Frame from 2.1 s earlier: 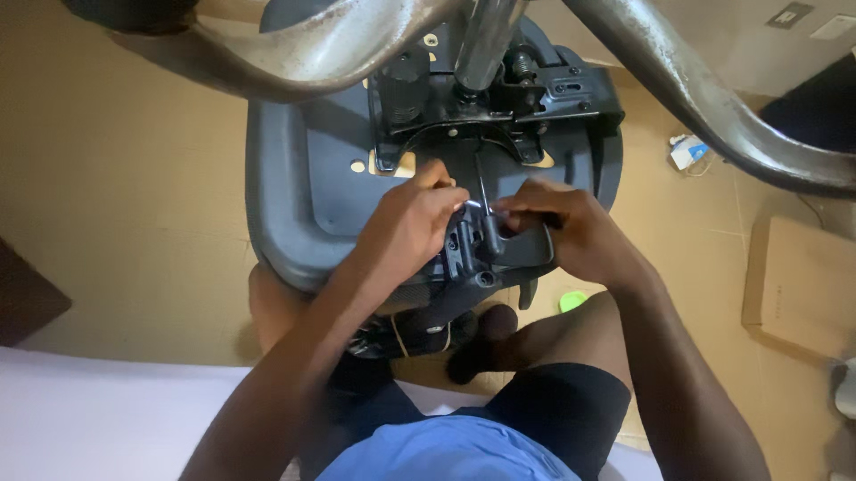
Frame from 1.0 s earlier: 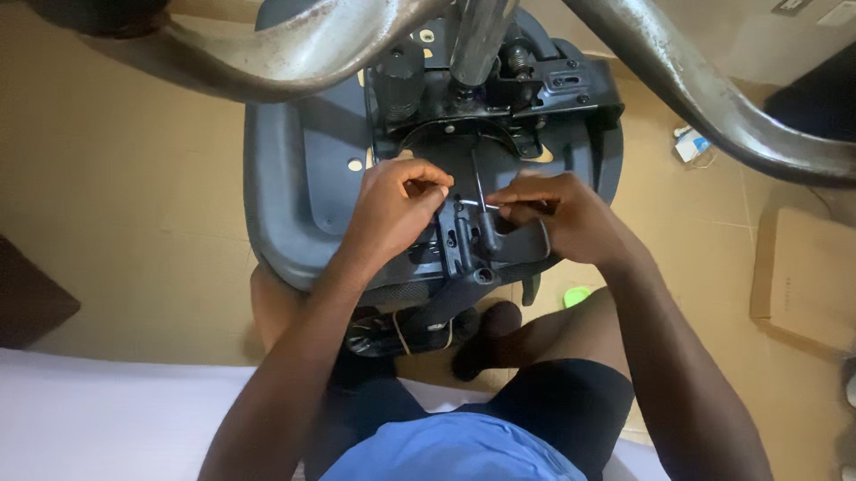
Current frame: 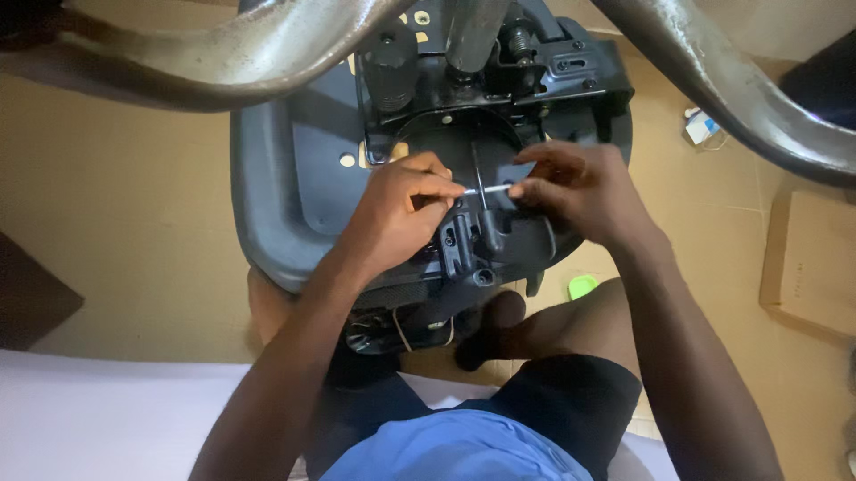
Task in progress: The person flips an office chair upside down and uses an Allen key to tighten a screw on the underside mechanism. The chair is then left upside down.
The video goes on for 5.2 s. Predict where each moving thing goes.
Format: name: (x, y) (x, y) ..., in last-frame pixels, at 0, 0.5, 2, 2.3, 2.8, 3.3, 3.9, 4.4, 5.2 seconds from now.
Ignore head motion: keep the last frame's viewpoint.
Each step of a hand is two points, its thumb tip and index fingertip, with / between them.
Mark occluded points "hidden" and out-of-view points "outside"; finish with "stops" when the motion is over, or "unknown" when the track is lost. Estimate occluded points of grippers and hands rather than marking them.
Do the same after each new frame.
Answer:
silver Allen key: (488, 190) (470, 172) (498, 147) (530, 181) (503, 189) (481, 196) (476, 205) (489, 198) (479, 179)
left hand: (449, 204)/(461, 195) (460, 199)/(460, 194) (452, 178)/(450, 182) (457, 265)/(445, 239) (432, 204)/(429, 193) (440, 200)/(443, 192) (462, 212)/(461, 201) (463, 206)/(453, 206) (447, 197)/(451, 188)
right hand: (517, 192)/(518, 164) (482, 163)/(496, 153) (505, 176)/(515, 173) (539, 196)/(539, 204) (516, 201)/(506, 191) (495, 203)/(492, 197) (486, 210)/(474, 207) (515, 203)/(504, 195) (496, 164)/(526, 178)

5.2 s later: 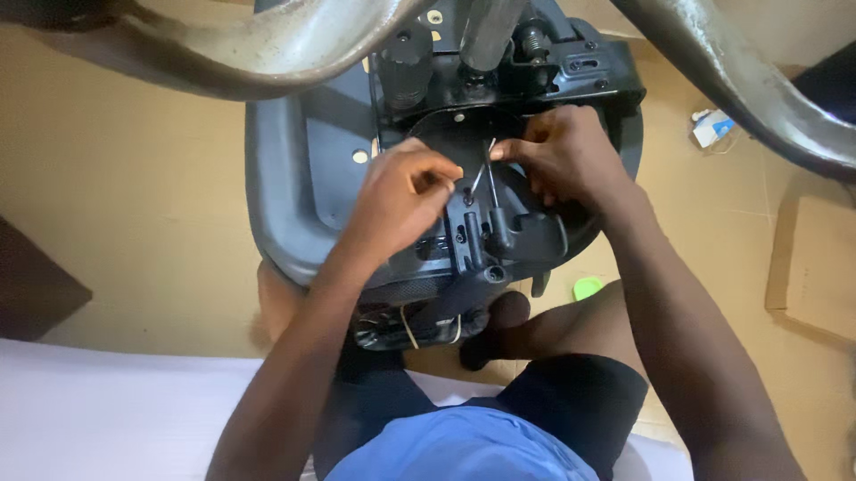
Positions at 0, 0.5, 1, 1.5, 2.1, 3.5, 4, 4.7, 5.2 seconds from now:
silver Allen key: (481, 168) (486, 174) (488, 189) (492, 187) (494, 195) (476, 176) (487, 196) (492, 188) (479, 164)
left hand: (450, 183)/(455, 176) (471, 193)/(466, 186) (463, 192)/(467, 186) (465, 195)/(469, 189) (461, 193)/(462, 191) (467, 194)/(461, 190) (463, 190)/(465, 186) (451, 194)/(460, 185) (458, 189)/(464, 182)
right hand: (499, 153)/(528, 168) (508, 164)/(502, 163) (516, 199)/(509, 198) (520, 191)/(516, 195) (525, 208)/(512, 198) (491, 163)/(494, 149) (510, 213)/(499, 207) (520, 193)/(510, 167) (492, 147)/(525, 163)

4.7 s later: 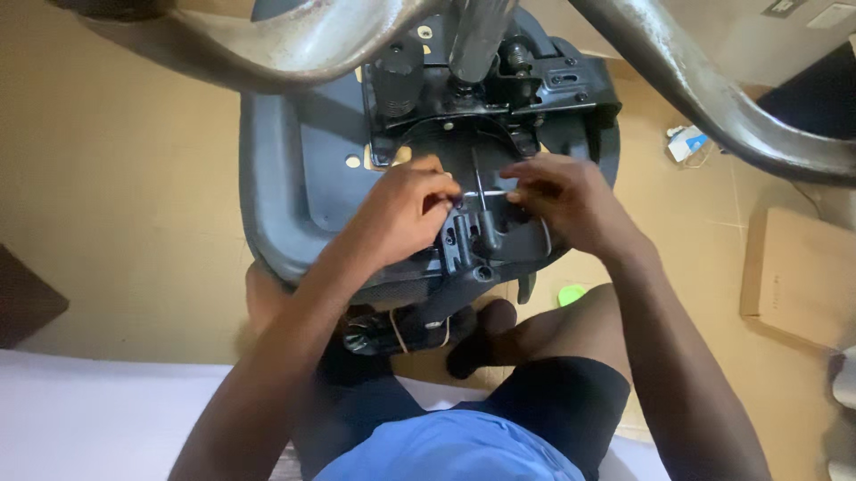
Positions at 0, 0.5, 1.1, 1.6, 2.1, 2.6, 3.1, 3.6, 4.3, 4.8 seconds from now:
silver Allen key: (487, 194) (474, 171) (483, 187) (486, 200) (488, 192) (486, 196) (482, 182) (468, 168) (480, 200) (484, 198)
right hand: (514, 199)/(504, 174) (486, 155)/(519, 169) (508, 188)/(505, 183) (519, 213)/(508, 204) (513, 197)/(505, 188) (517, 200)/(500, 192) (504, 165)/(513, 167) (483, 164)/(489, 159) (512, 217)/(491, 202) (513, 206)/(496, 195)

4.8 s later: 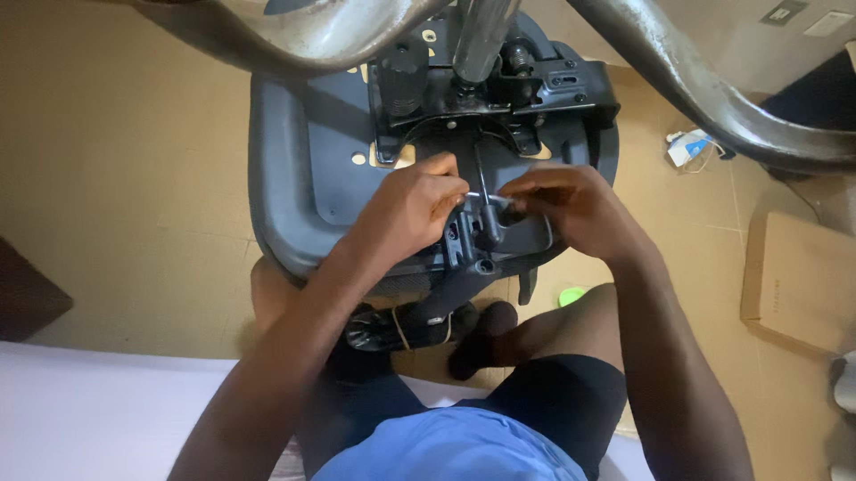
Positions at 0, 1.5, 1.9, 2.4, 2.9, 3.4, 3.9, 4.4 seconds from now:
silver Allen key: (490, 198) (468, 169) (476, 177) (483, 198) (486, 196) (489, 192) (467, 176) (466, 166)
left hand: (463, 198)/(462, 194) (460, 198)/(452, 195) (461, 191)/(458, 188) (459, 193)/(461, 187) (461, 196)/(457, 196) (424, 175)/(433, 164) (430, 177)/(436, 170) (457, 193)/(454, 192)
right hand: (519, 206)/(501, 195) (485, 151)/(518, 173) (496, 169)/(492, 169) (523, 216)/(504, 205) (525, 211)/(506, 199) (520, 192)/(517, 177) (483, 151)/(515, 167) (483, 154)/(488, 150)

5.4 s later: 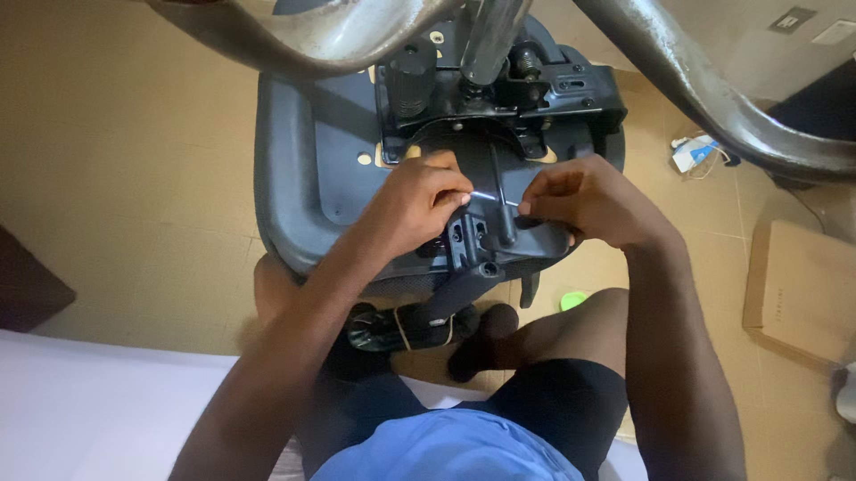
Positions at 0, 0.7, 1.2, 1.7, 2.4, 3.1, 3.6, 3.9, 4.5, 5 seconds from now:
silver Allen key: (495, 199) (496, 195) (480, 178) (480, 175) (495, 199) (493, 183) (481, 173) (483, 177) (492, 199) (488, 195)
right hand: (525, 209)/(524, 213) (521, 195)/(522, 182) (499, 156)/(536, 171) (502, 162)/(500, 147) (525, 207)/(522, 208) (512, 168)/(531, 152) (495, 157)/(529, 156) (501, 162)/(511, 140) (526, 213)/(514, 203) (513, 205)/(502, 195)

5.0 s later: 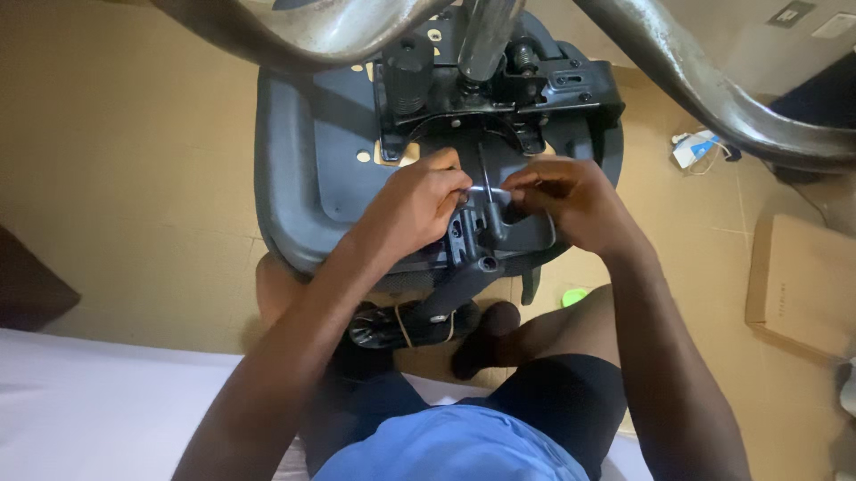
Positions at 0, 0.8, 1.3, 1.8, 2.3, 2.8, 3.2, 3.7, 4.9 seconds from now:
silver Allen key: (490, 190) (498, 186) (479, 171) (487, 171) (494, 190) (496, 196) (490, 186) (478, 173) (487, 207)
right hand: (514, 198)/(503, 189) (522, 182)/(514, 156) (491, 151)/(525, 170) (512, 164)/(513, 175) (527, 198)/(528, 207) (520, 204)/(519, 203) (520, 181)/(523, 178) (493, 149)/(535, 172) (537, 235)/(501, 215)

